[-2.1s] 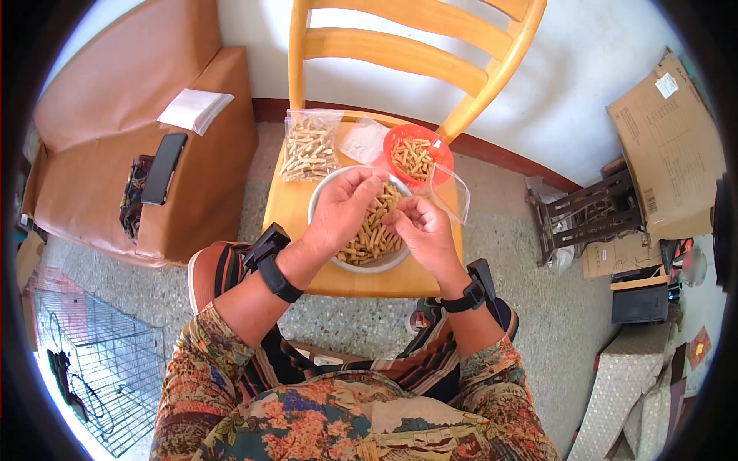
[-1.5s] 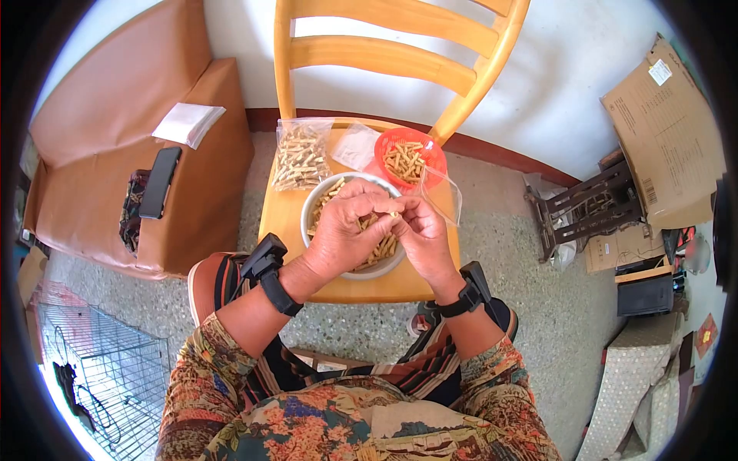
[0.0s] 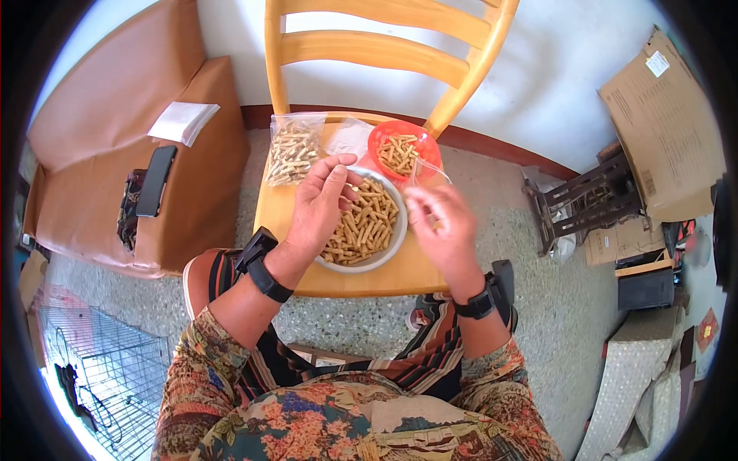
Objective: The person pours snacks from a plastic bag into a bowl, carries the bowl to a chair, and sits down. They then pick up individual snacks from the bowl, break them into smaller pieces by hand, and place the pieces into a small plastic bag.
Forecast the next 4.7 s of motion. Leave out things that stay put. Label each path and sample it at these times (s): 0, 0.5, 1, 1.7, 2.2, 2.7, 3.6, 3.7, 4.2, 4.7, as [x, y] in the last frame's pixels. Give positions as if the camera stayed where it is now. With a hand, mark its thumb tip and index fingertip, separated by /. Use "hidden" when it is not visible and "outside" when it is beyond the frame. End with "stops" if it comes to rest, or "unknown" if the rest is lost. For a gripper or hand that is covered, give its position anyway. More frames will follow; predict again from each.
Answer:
tan snack stick: hidden [364, 208] [385, 190] [382, 199] [386, 203] [383, 198] [389, 195] [392, 208] [449, 182] hidden
left hand: [342, 168]/[354, 160] [334, 165]/[350, 160] [379, 197]/[384, 182] [374, 196]/[376, 186] [387, 210]/[389, 197] [380, 203]/[383, 193] [379, 207]/[389, 179] [384, 219]/[396, 176] [370, 188]/[374, 167] [330, 158]/[336, 148]
right hand: [414, 206]/[416, 194] [375, 214]/[374, 206] [403, 193]/[396, 190] [392, 208]/[385, 213] [392, 208]/[381, 210] [389, 205]/[375, 213] [399, 212]/[399, 194] [392, 220]/[397, 202] [451, 189]/[457, 175] [372, 221]/[369, 212]

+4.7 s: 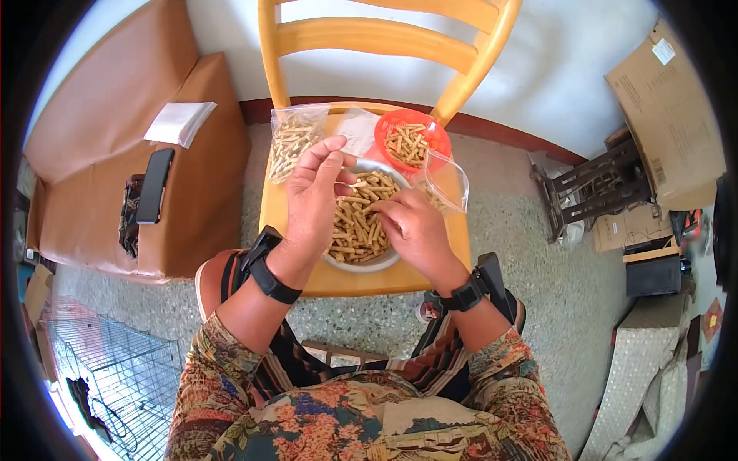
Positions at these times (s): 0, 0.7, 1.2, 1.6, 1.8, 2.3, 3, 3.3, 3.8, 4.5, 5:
tan snack stick: hidden [404, 190] [410, 191] [407, 193] [406, 193] [404, 203] [465, 176] hidden hidden hidden hidden
left hand: [337, 154]/[343, 143] [366, 170]/[383, 177] [387, 189]/[392, 181] [386, 190]/[392, 183] [395, 197]/[399, 182] [404, 219]/[406, 201] [362, 167]/[376, 159] [345, 157]/[363, 155] [340, 154]/[358, 153] [399, 202]/[403, 185] [395, 194]/[407, 207]
right hand: [384, 218]/[381, 209] [414, 191]/[416, 184] [421, 199]/[418, 187] [428, 194]/[415, 190] [427, 194]/[416, 188] [419, 196]/[408, 190] [478, 188]/[482, 180] [451, 191]/[454, 181] [397, 225]/[391, 214] [423, 202]/[416, 199] [416, 214]/[410, 210]

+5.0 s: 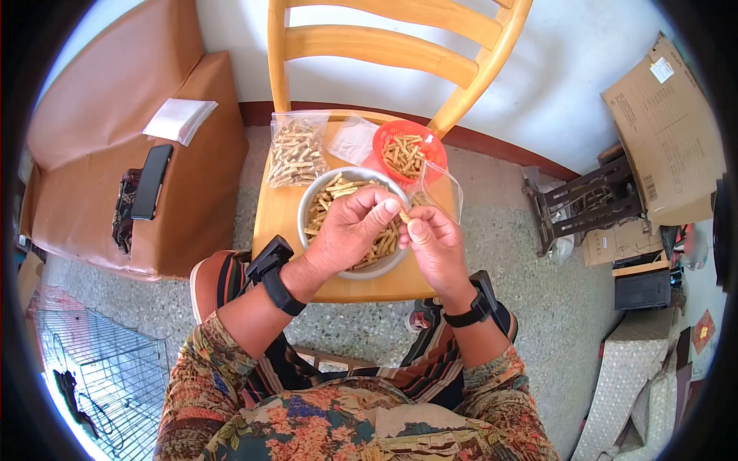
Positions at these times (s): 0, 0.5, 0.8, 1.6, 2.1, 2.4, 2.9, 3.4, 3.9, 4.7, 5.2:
tan snack stick: [404, 216] [405, 221] [410, 209] [453, 199] hidden hidden hidden hidden hidden hidden hidden
left hand: [395, 204]/[405, 217] [410, 228]/[414, 210] [403, 219]/[408, 204] [387, 201]/[389, 178] [356, 171]/[363, 157] [351, 169]/[360, 156] [370, 181]/[379, 179] [388, 199]/[398, 196] [396, 206]/[406, 198] [397, 208]/[407, 199] [396, 206]/[406, 191]
right hand: [413, 224]/[407, 219] [425, 215]/[417, 204] [425, 219]/[426, 200] [460, 206]/[465, 196] [411, 227]/[411, 219] [377, 234]/[376, 227] [390, 214]/[392, 210] [405, 218]/[410, 202] [415, 220]/[419, 209] [408, 221]/[411, 208] [403, 225]/[414, 215]

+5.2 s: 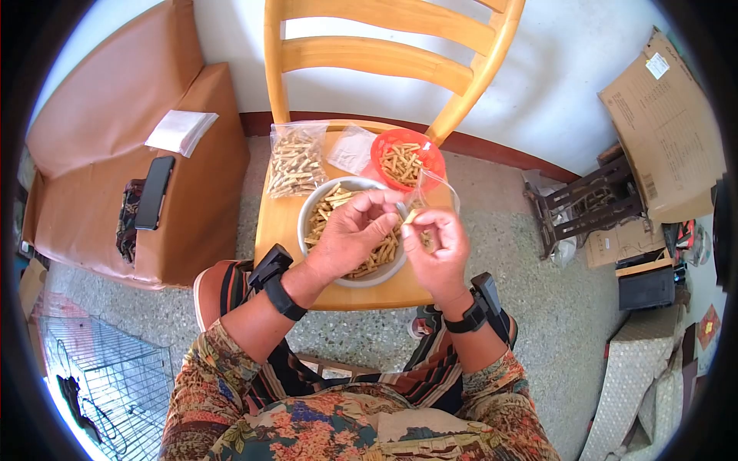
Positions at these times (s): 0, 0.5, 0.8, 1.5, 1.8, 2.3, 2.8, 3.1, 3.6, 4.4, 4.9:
tan snack stick: hidden hidden hidden [409, 209] [410, 217] [402, 217] [400, 220] [406, 214] hidden hidden hidden
left hand: [392, 214]/[402, 200] [355, 185]/[356, 168] [353, 184]/[353, 166] [390, 210]/[402, 212] [395, 221]/[404, 216] [397, 225]/[399, 213] [399, 232]/[398, 221] [392, 217]/[394, 207] [345, 175]/[356, 169] [332, 175]/[345, 167] [388, 208]/[388, 198]
right hand: [400, 233]/[411, 223] [428, 224]/[436, 218] [387, 234]/[387, 225] [421, 214]/[422, 202] [425, 220]/[426, 210] [410, 224]/[410, 213] [403, 227]/[401, 217] [413, 229]/[413, 218] [440, 212]/[445, 204] [387, 227]/[384, 220] [397, 216]/[391, 208]

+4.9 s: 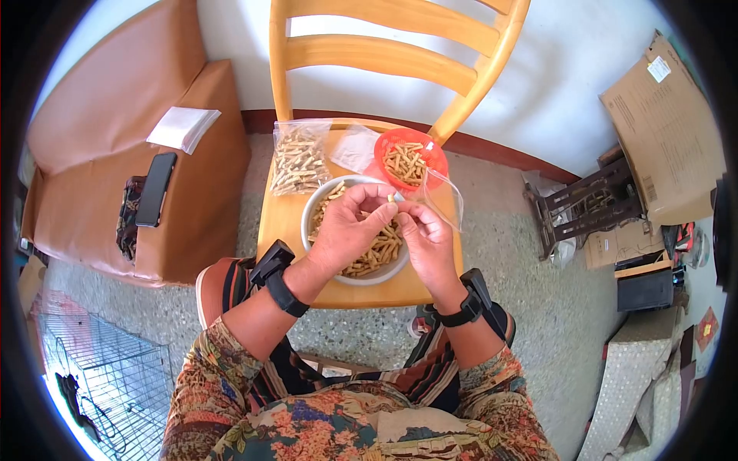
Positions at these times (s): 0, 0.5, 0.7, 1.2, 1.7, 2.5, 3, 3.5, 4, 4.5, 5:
tan snack stick: [392, 201] [395, 210] [396, 212] [395, 204] [400, 216] [453, 193] hidden hidden hidden hidden hidden
tan snack stick: hidden hidden hidden hidden hidden hidden hidden [377, 203] [398, 204] [404, 218] [388, 200]
left hand: [393, 207]/[393, 197] [395, 217]/[391, 206] [395, 218]/[396, 209] [387, 204]/[388, 193] [392, 210]/[403, 209] [369, 189]/[374, 176] [343, 176]/[349, 162] [338, 174]/[348, 162] [392, 213]/[395, 201] [403, 226]/[402, 215] [382, 196]/[391, 186]
right hand: [401, 215]/[395, 206] [397, 221]/[392, 210] [397, 221]/[393, 212] [401, 223]/[406, 205] [400, 225]/[404, 213] [461, 200]/[468, 188] [389, 229]/[389, 221] [386, 212]/[391, 205] [410, 209]/[401, 203] [407, 215]/[398, 207] [410, 215]/[399, 206]

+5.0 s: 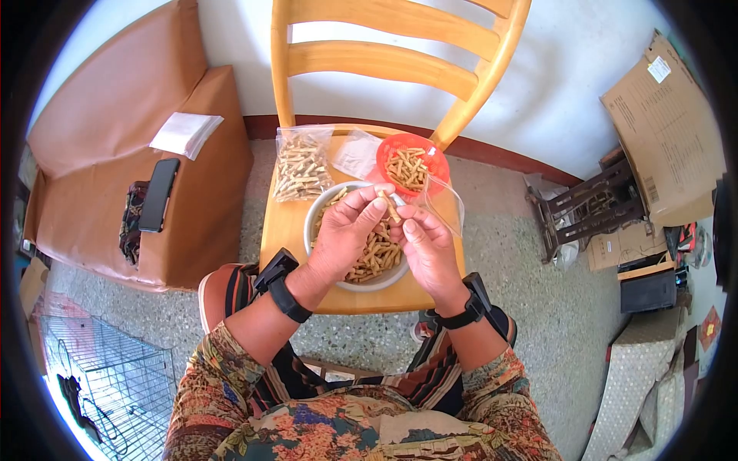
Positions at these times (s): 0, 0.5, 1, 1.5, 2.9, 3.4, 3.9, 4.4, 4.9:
small clear zip bag: [443, 204] [443, 204] [443, 204] [443, 204] [437, 212] [429, 195] stops
tan snack stick: [390, 206] [399, 218] [401, 219] [465, 200] hidden hidden hidden hidden hidden
left hand: [384, 203]/[393, 193] [387, 211]/[400, 208] [388, 210]/[398, 201] [362, 189]/[371, 184] [396, 227]/[401, 219] [395, 205]/[407, 203] [399, 215]/[411, 206] [409, 228]/[411, 213] [410, 235]/[411, 226]
right hand: [412, 221]/[401, 212] [404, 229]/[400, 214] [401, 229]/[401, 216] [464, 207]/[470, 194] [450, 196]/[447, 196] [453, 223]/[458, 213] [421, 227]/[427, 217] [412, 230]/[418, 219] [407, 233]/[409, 222]

